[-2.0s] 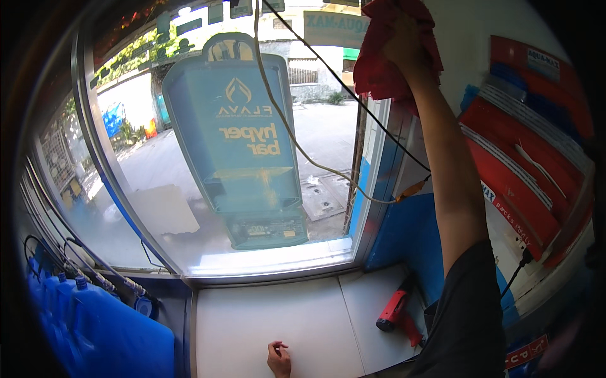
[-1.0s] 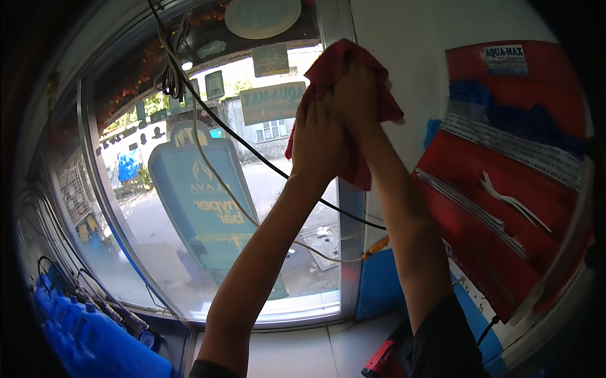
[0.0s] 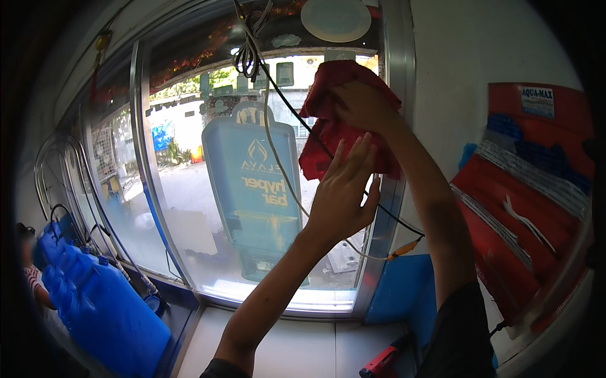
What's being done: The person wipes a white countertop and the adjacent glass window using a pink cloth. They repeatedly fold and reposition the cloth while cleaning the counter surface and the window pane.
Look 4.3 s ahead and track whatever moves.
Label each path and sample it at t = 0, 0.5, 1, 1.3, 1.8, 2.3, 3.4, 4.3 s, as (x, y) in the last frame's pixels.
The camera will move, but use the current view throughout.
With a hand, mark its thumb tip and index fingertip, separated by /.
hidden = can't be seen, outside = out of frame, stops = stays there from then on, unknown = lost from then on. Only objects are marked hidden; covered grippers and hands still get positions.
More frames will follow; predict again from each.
pink cloth: (348, 118) (414, 149) (260, 274) (226, 218) (210, 151) (208, 242) (293, 229) (187, 123)
left hand: (374, 180)/(377, 146) (373, 238)/(366, 201) (227, 274)/(242, 298) (195, 217)/(190, 208) (197, 137)/(193, 135) (199, 235)/(198, 226) (286, 235)/(289, 217) (177, 119)/(172, 114)
right hand: (337, 101)/(336, 88) (373, 171)/(385, 140) (247, 281)/(251, 258) (225, 225)/(234, 205) (202, 137)/(212, 127) (210, 250)/(207, 243) (296, 240)/(300, 227) (190, 121)/(199, 117)

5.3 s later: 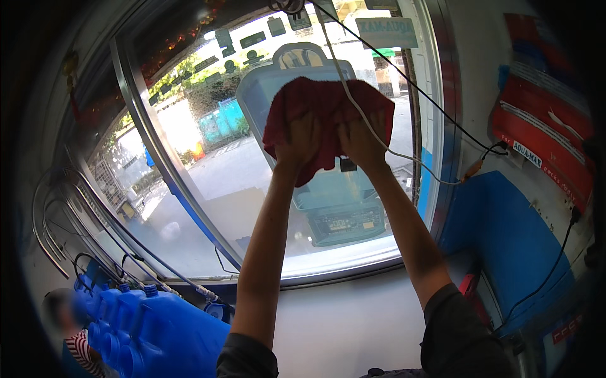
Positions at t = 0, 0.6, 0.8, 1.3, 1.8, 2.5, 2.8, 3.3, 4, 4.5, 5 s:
pink cloth: (327, 121) (374, 202) (368, 136) (385, 229) (357, 228) (301, 247) (317, 276) (270, 211) (279, 277) (350, 278) (403, 245)
left hand: (316, 130)/(314, 118) (357, 214)/(362, 203) (355, 142)/(354, 129) (374, 236)/(376, 223) (346, 232)/(343, 222) (309, 242)/(301, 235) (322, 276)/(316, 273) (257, 187)/(242, 182) (291, 276)/(282, 273) (370, 279)/(356, 268) (414, 253)/(403, 239)
right hand: (341, 128)/(350, 126) (390, 222)/(392, 217) (381, 147)/(388, 149) (396, 234)/(399, 221) (379, 242)/(380, 229) (318, 255)/(319, 252) (338, 285)/(330, 276) (262, 187)/(262, 174) (293, 281)/(281, 276) (375, 281)/(371, 269) (418, 247)/(417, 234)

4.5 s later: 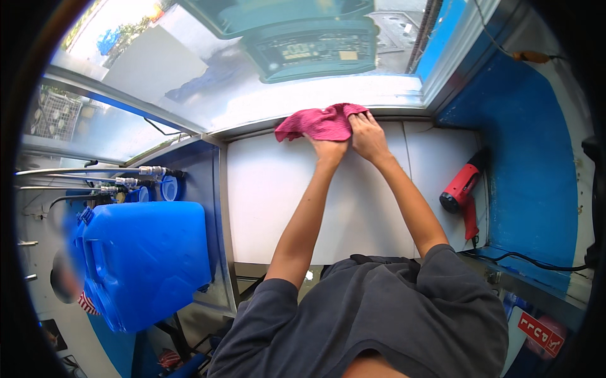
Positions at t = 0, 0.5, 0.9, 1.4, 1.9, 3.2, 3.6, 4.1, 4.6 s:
pink cloth: (322, 123) (399, 96) (375, 104) (429, 81) (403, 124) (352, 113) (389, 108) (383, 110) (405, 114)
left hand: (348, 127)/(331, 110) (412, 111)/(400, 88) (375, 122)/(371, 101) (438, 107)/(439, 88) (390, 143)/(393, 129) (360, 135)/(367, 114) (388, 121)/(379, 98) (403, 134)/(403, 119) (414, 125)/(409, 123)
right hand: (355, 131)/(350, 115) (419, 105)/(422, 87) (386, 117)/(391, 100) (441, 99)/(448, 81) (397, 144)/(408, 123) (365, 135)/(378, 109) (411, 155)/(429, 132) (387, 180)/(385, 160) (414, 119)/(418, 111)

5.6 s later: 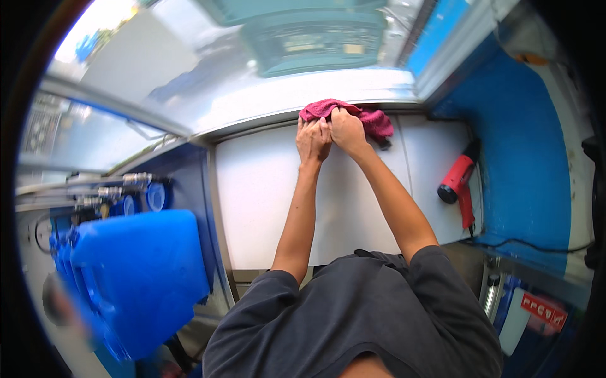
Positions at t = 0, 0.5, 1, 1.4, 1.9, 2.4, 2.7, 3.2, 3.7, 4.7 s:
pink cloth: (347, 117) (262, 127) (254, 130) (394, 123) (390, 125) (388, 125) (387, 125) (385, 122) stops
left hand: (324, 119)/(326, 124) (231, 134)/(236, 132) (242, 142)/(246, 133) (367, 159)/(363, 148) (368, 151)/(369, 149) (366, 151)/(367, 149) (363, 151)/(364, 150) (356, 158)/(358, 156) stops
right hand: (324, 120)/(334, 117) (237, 136)/(240, 133) (248, 142)/(253, 137) (406, 110)/(420, 105) (410, 107)/(413, 111) (404, 113)/(406, 114) (398, 125)/(399, 125) (398, 112)/(401, 111) (406, 115)/(408, 113) (389, 119)/(394, 114)

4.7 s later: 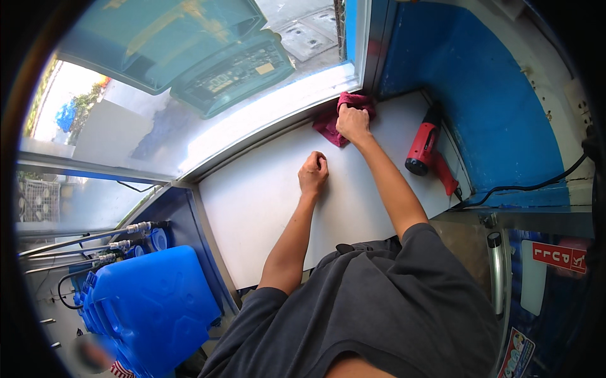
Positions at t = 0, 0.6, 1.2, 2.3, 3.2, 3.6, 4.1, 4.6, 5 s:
pink cloth: (339, 118) (339, 121) (340, 110) (341, 114) (341, 105) (342, 113) (343, 106) (329, 114) (339, 108)
left hand: (321, 159)/(321, 159) (322, 158)/(322, 158) (321, 157)/(321, 157) (347, 122)/(351, 118) (359, 105)/(358, 93) (356, 118)/(359, 99) (348, 115)/(351, 94) (335, 130)/(329, 124) (347, 122)/(339, 119)
right hand: (342, 115)/(346, 109) (350, 106)/(355, 102) (323, 127)/(327, 123) (363, 147)/(360, 142) (357, 121)/(357, 119) (360, 122)/(359, 109) (352, 117)/(356, 112) (339, 125)/(344, 118) (352, 118)/(357, 110)

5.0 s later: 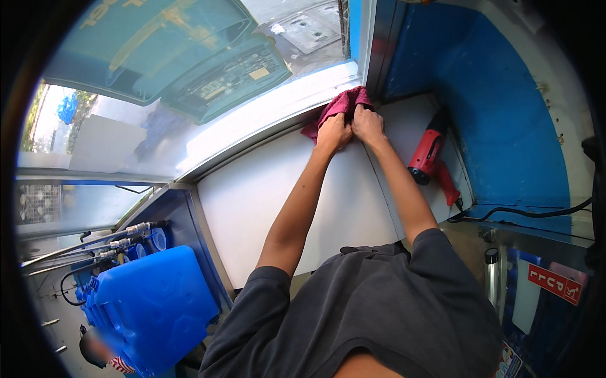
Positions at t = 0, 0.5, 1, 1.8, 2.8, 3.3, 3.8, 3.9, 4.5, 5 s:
pink cloth: (341, 109) (331, 118) (335, 116) (332, 118) (237, 167) (235, 173) (214, 181) (216, 181) (228, 173) (222, 180)
left hand: (348, 124)/(340, 120) (344, 139)/(341, 131) (343, 137)/(339, 125) (343, 131)/(333, 118) (217, 178)/(207, 176) (215, 186)/(213, 183) (212, 184)/(201, 183) (212, 184)/(201, 183) (215, 183)/(208, 181) (216, 183)/(206, 183)
right hand: (354, 119)/(360, 111) (343, 119)/(350, 112) (348, 112)/(353, 110) (347, 118)/(352, 113) (233, 166)/(230, 158) (210, 177)/(208, 172) (191, 177)/(189, 176) (192, 178)/(190, 175) (201, 181)/(198, 178) (197, 179)/(190, 176)

